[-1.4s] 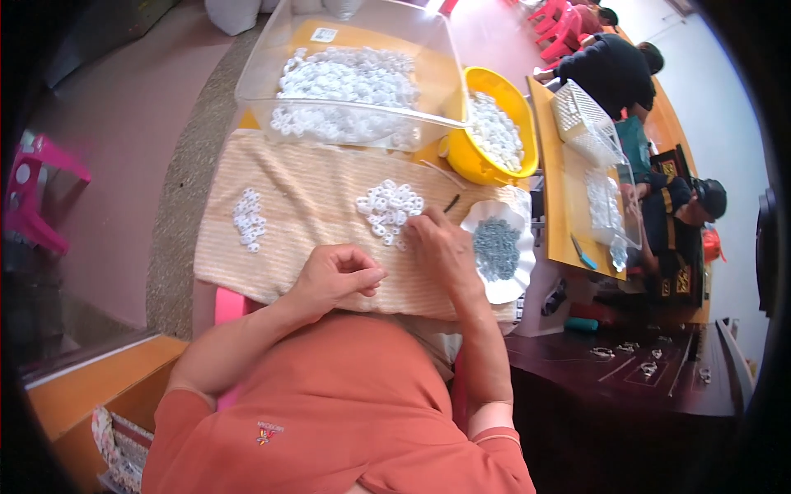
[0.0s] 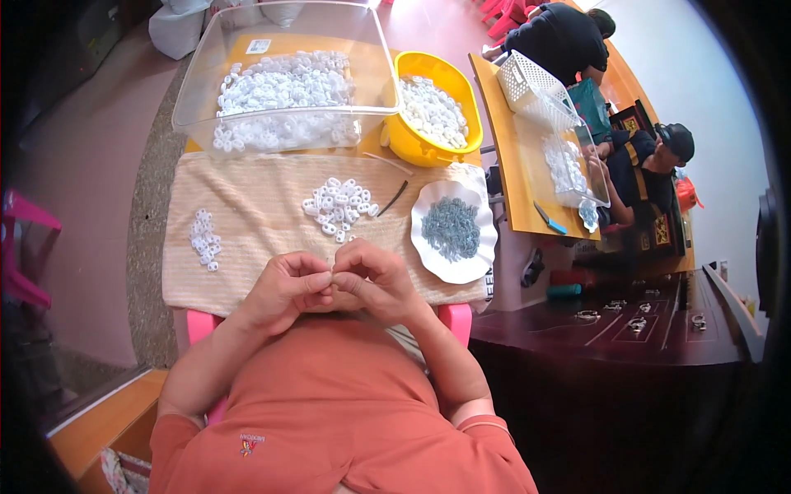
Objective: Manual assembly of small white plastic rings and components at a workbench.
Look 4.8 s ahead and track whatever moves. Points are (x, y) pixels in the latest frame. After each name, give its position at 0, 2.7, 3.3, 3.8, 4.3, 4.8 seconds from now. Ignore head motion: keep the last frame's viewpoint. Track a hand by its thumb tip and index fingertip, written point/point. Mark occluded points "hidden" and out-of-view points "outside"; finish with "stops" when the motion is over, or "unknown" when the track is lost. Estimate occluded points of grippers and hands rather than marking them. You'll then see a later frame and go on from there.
small white plastic ring piece: (331, 269) hidden (340, 273) (385, 291) hidden hidden
right hand: (340, 278)/(340, 273) (451, 283)/(454, 280) (459, 271)/(460, 269) (390, 296)/(390, 289) (388, 294)/(387, 288) (390, 288)/(387, 288)

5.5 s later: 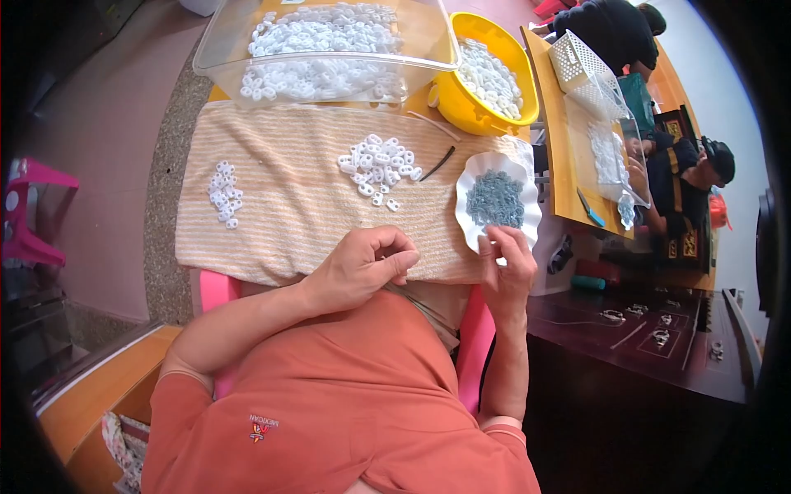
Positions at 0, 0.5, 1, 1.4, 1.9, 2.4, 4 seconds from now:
left hand: (414, 256)/(413, 263) (413, 262)/(415, 270) (403, 254)/(410, 250) stops
right hand: (486, 240)/(490, 227) (420, 269)/(417, 258) (425, 252)/(421, 249) (420, 254)/(416, 249) (419, 255)/(415, 251) stops

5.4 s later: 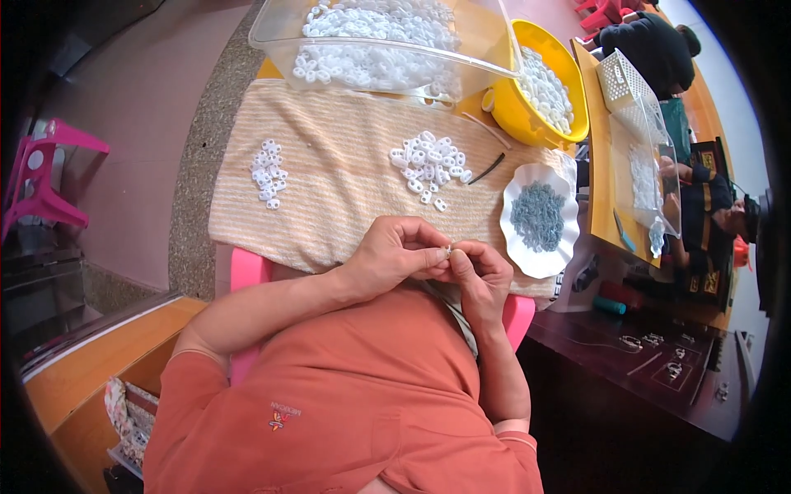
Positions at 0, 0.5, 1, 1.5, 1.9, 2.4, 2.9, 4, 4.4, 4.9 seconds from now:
small white plastic ring piece: (449, 249) (446, 247) (441, 240) (433, 223) (422, 205) (407, 186) (421, 204) (424, 211) stops
small white plastic two-hole cap: hidden hidden hidden hidden hidden hidden (436, 198) (442, 212) stops
left hand: (441, 251)/(447, 244) (439, 249)/(444, 242) (435, 242)/(438, 237) (426, 224)/(429, 217) (412, 206)/(417, 198) (398, 187)/(402, 178) (411, 205)/(414, 195) unknown
right hand: (455, 252)/(452, 248) (452, 253)/(452, 248) (453, 249)/(452, 240) (443, 208)/(444, 197) (431, 211)/(432, 193) (424, 199)/(424, 186) (448, 201)/(442, 189) (440, 223)/(442, 198) stops

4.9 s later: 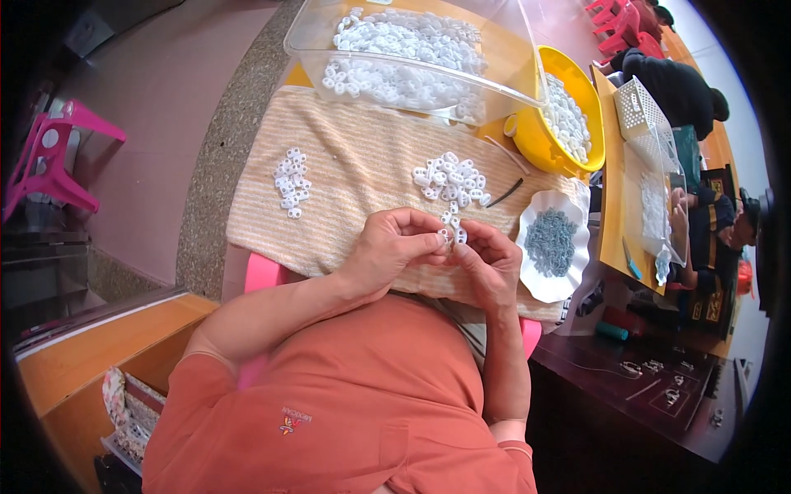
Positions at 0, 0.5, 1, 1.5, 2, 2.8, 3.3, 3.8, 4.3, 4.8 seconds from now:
small white plastic ring piece: (445, 236) (444, 236) (445, 236) (445, 236) (446, 238) (454, 246) (455, 252) (455, 259) (456, 252) (585, 154)
small white plastic two-hole cap: (461, 236) (460, 236) (460, 236) (459, 236) (457, 239) (463, 246) (461, 252) (458, 260) (458, 252) (585, 154)
left hand: (440, 238)/(443, 230) (440, 237)/(442, 228) (441, 236)/(443, 229) (441, 238)/(442, 229) (442, 240)/(445, 231) (447, 247)/(450, 241) (449, 251)/(444, 248) (451, 261)/(444, 257) (450, 257)/(443, 256) (448, 242)/(446, 243)
right hand: (458, 247)/(461, 222) (457, 247)/(460, 223) (456, 248)/(460, 224) (456, 248)/(460, 223) (453, 251)/(457, 225) (460, 258)/(463, 232) (459, 263)/(461, 235) (454, 272)/(456, 244) (449, 265)/(449, 246) (578, 162)/(586, 153)

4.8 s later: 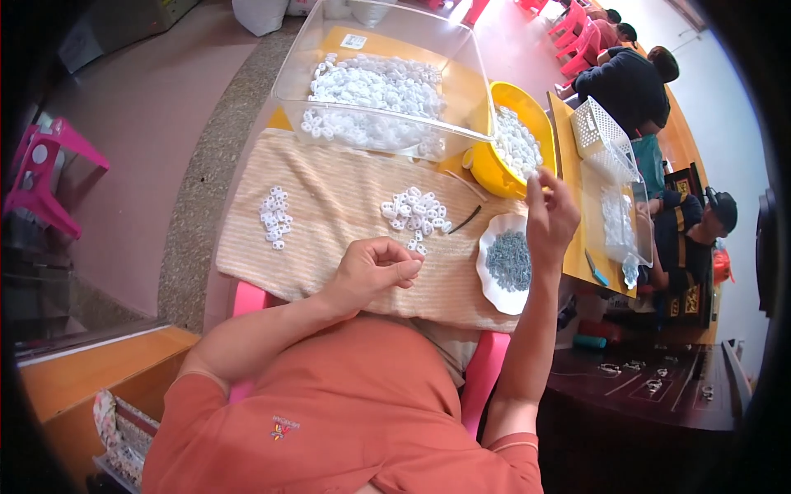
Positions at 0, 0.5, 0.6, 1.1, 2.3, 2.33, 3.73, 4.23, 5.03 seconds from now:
small white plastic ring piece: (418, 236) (418, 236) (418, 236) hidden (415, 265) (415, 266) (420, 277) stops
right hand: (528, 184)/(535, 175) (449, 230)/(449, 217) (446, 233)/(445, 220) (426, 243)/(424, 232) (418, 272)/(419, 260) (419, 274)/(420, 261) (511, 286)/(513, 286) (508, 287)/(512, 288) (509, 279)/(510, 276)

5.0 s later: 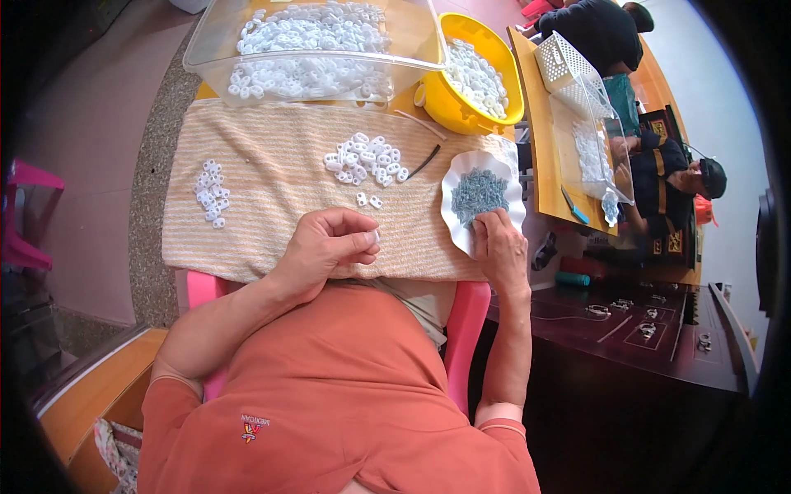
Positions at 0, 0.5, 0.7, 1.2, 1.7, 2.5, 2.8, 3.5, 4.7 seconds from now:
right hand: (481, 224)/(482, 221) (482, 214)/(482, 210) (480, 214)/(483, 214) (483, 217)/(486, 213) (448, 229)/(446, 225) (398, 236)/(397, 232) (391, 240)/(393, 236) (390, 229)/(393, 226) (389, 231)/(384, 227)

